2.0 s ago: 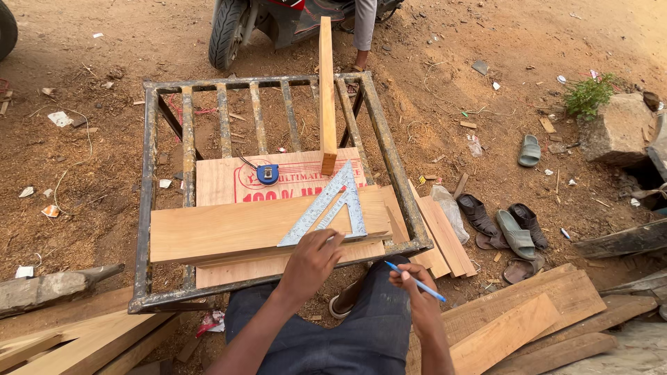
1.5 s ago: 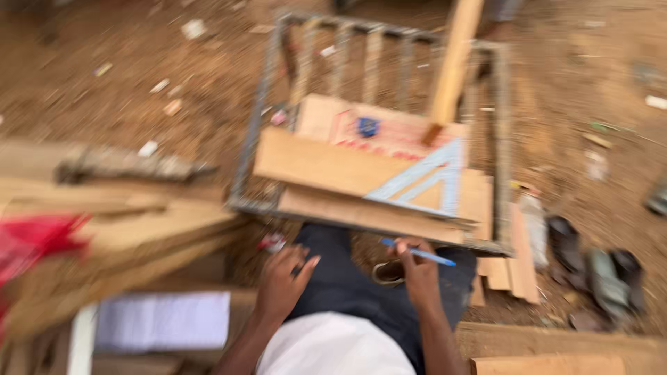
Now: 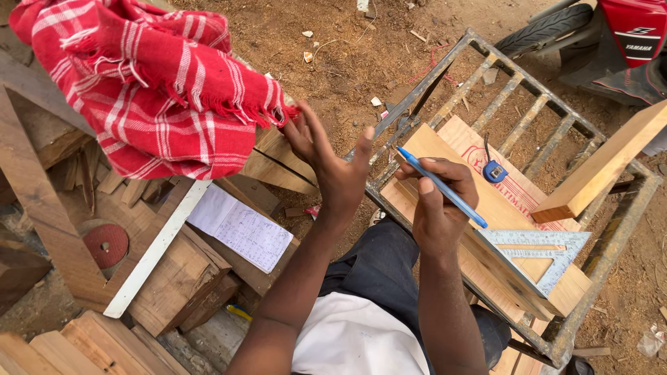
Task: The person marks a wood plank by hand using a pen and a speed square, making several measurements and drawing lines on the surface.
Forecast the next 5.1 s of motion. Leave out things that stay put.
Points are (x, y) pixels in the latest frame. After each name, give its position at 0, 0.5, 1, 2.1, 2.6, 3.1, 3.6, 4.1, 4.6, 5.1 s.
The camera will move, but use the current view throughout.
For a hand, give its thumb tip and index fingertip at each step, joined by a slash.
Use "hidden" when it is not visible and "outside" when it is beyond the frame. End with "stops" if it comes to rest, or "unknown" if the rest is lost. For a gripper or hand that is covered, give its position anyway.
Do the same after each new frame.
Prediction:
blue ballpoint pen: (442, 186) (388, 151) (366, 168) (340, 168) (480, 263) outside (496, 309) (489, 303) (493, 303) (499, 313)
metal speed square: (542, 252) (542, 252) (542, 252) (542, 252) (542, 252) (535, 270) (488, 240) (471, 245) (470, 245) (474, 251)
light wooden plank: (496, 219) (496, 219) (496, 219) (496, 219) (496, 219) (496, 219) (496, 219) (496, 219) (471, 239) (470, 247)
red checked cloth: (151, 89) (169, 70) (213, 103) (253, 123) (283, 148) stops
left hand: (370, 128)/(296, 100) (324, 172)/(309, 167) (295, 169)/(280, 156) (299, 150)/(299, 154) (311, 209)/(311, 211) (489, 276)/(498, 276) (455, 252)/(453, 250) (399, 221)/(387, 210) (393, 155)/(385, 149) (395, 173)/(390, 162)
right hand: (425, 181)/(426, 165) (381, 153)/(372, 141) (340, 176)/(332, 161) (330, 175)/(317, 173) (472, 268)/(463, 246) outside (467, 296)/(489, 291) (470, 296)/(479, 295) (474, 296)/(482, 296) (481, 305)/(493, 295)

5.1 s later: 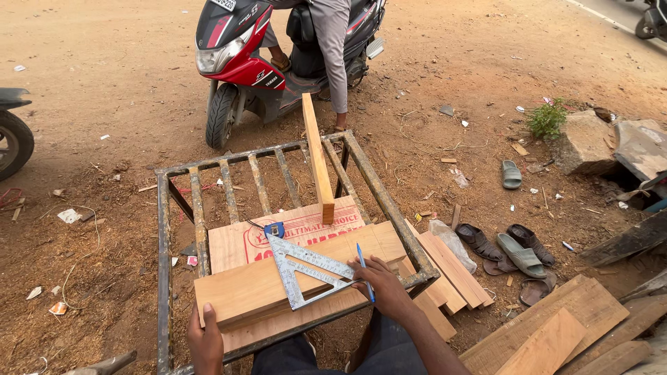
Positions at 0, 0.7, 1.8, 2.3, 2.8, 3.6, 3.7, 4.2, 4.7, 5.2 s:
blue ballpoint pen: (365, 273) (365, 269) (328, 248) (324, 248) (325, 245) (258, 251) (245, 256) (238, 258) (237, 261) (229, 239)
metal speed square: (302, 273) (301, 268) (252, 255) (230, 267) (231, 266) (220, 268) (215, 267) (221, 265) (231, 270) (230, 271)
light wooden plank: (300, 273) (299, 270) (301, 246) (288, 250) stops
left hand: (207, 304)/(201, 298) (186, 323)/(203, 304) (208, 313)/(196, 305) (294, 281)/(290, 266) (295, 279)/(292, 265) (296, 278)/(295, 270) stops
right hand: (353, 285)/(351, 269) (353, 282)/(356, 276) (320, 265)/(323, 257) (311, 268)/(316, 259) (312, 265)/(317, 257) (252, 252)/(254, 263) (234, 261)/(245, 269) (228, 270)/(243, 267) (229, 269)/(245, 270) (223, 253)/(236, 246)

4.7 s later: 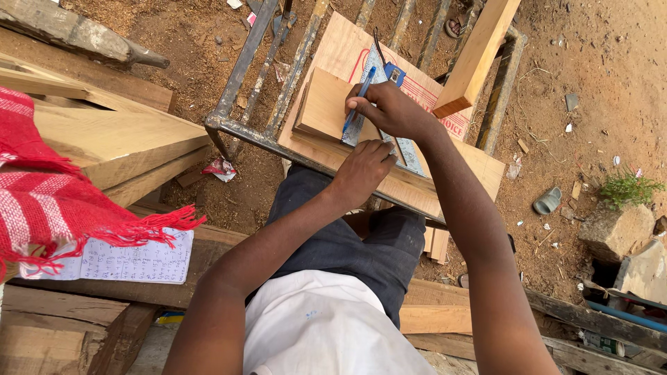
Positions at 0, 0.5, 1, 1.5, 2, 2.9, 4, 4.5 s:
blue ballpoint pen: (359, 100) (369, 70) (412, 40) (435, 122) (431, 135) (403, 167) (407, 162) (410, 160)
metal speed square: (375, 117) (375, 117) (376, 117) (301, 120) (285, 133) (346, 112) (343, 100) (345, 99)
left hand: (383, 168)/(391, 157) (382, 169)/(392, 156) (380, 169)/(391, 157) (304, 170)/(305, 156) (293, 191)/(312, 178) (354, 164)/(364, 149) (355, 157)/(356, 155) (357, 155)/(357, 154)
right hand: (350, 103)/(351, 113) (357, 80)/(362, 81) (397, 46)/(395, 37) (394, 161)/(425, 114) (397, 163)/(413, 137) (379, 170)/(392, 166) (379, 161)/(393, 157) (394, 156)/(396, 153)

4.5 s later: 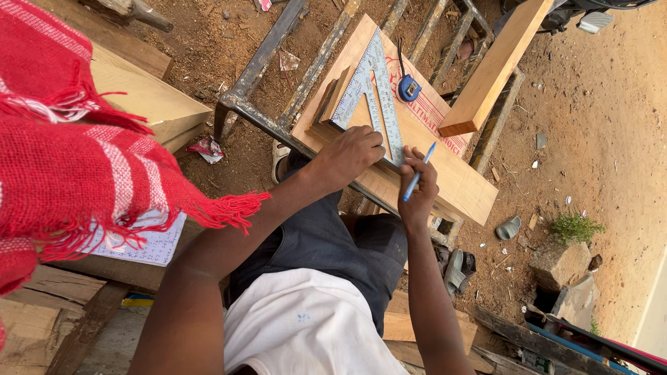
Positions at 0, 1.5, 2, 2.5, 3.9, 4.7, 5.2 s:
blue ballpoint pen: (420, 172) (373, 62) (399, 43) (528, 224) (500, 216) (476, 351) (470, 327)
metal speed square: (370, 101) (370, 109) (367, 105) (286, 73) (330, 22) (241, 28) (281, 38)
light wooden plank: (411, 146) (411, 146) (411, 146) (411, 146) (404, 139) (500, 270) (462, 277)
left hand: (373, 158)/(372, 157) (367, 161)/(377, 154) (362, 158)/(376, 151) (290, 109)/(282, 90) (315, 48)/(315, 31) (233, 61)/(235, 41) (266, 71)/(269, 56)
right hand: (406, 165)/(407, 163) (355, 76)/(360, 75) (390, 42)/(385, 32) (521, 211)/(525, 205) (498, 202)/(501, 194) (502, 342)/(494, 331) (485, 314)/(477, 325)

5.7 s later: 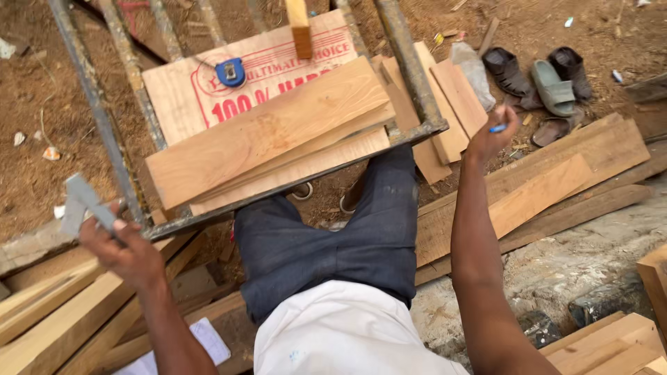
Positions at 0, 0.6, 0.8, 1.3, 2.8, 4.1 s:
blue ballpoint pen: (498, 128) (407, 106) (385, 67) (320, 96) (257, 112) (382, 80)
metal speed square: (88, 205) (116, 197) (94, 158) (119, 136) (120, 141) (96, 147)
wooden plank with reddish grain: (269, 131) (274, 139) (260, 129) (254, 118) (253, 125) (243, 118)
left hand: (115, 224)/(98, 219) (154, 205)/(116, 205) (116, 171)/(98, 179) (141, 150)/(112, 156) (136, 154)/(114, 162) (124, 155)/(105, 168)
right hand: (500, 101)/(504, 99) (370, 104)/(387, 84) (348, 65)/(374, 63) (307, 91)/(299, 75) (239, 125)/(241, 123) (367, 57)/(366, 56)

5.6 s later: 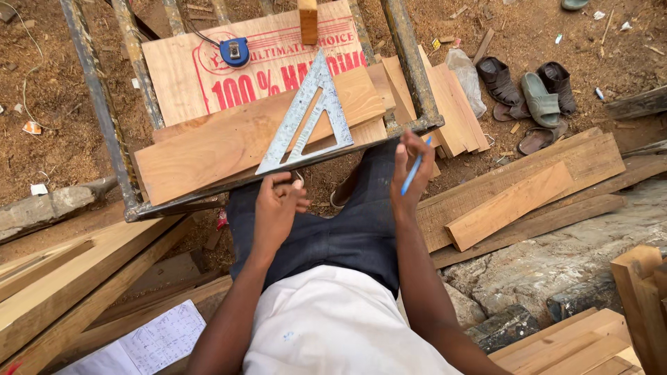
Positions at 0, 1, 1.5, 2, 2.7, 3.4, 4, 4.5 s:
blue ballpoint pen: (415, 167) (400, 152) (362, 95) (357, 94) (392, 171) (337, 173) (292, 141) (295, 137)
metal speed square: (311, 125) (306, 114) (302, 113) (303, 111) (302, 113) (286, 131) (238, 108) (239, 101)
left hand: (301, 183)/(291, 176) (325, 149)/(324, 138) (315, 149)/(323, 135) (312, 148)/(323, 136) (310, 147)/(322, 135) (286, 168)/(285, 165) (268, 155)/(265, 145) (275, 151)/(274, 148)
right hand: (398, 145)/(407, 138) (399, 129)/(407, 111) (345, 93)/(344, 84) (345, 94)/(342, 85) (374, 175)/(369, 168) (318, 181)/(320, 163) (285, 148)/(279, 138) (284, 144)/(280, 135)

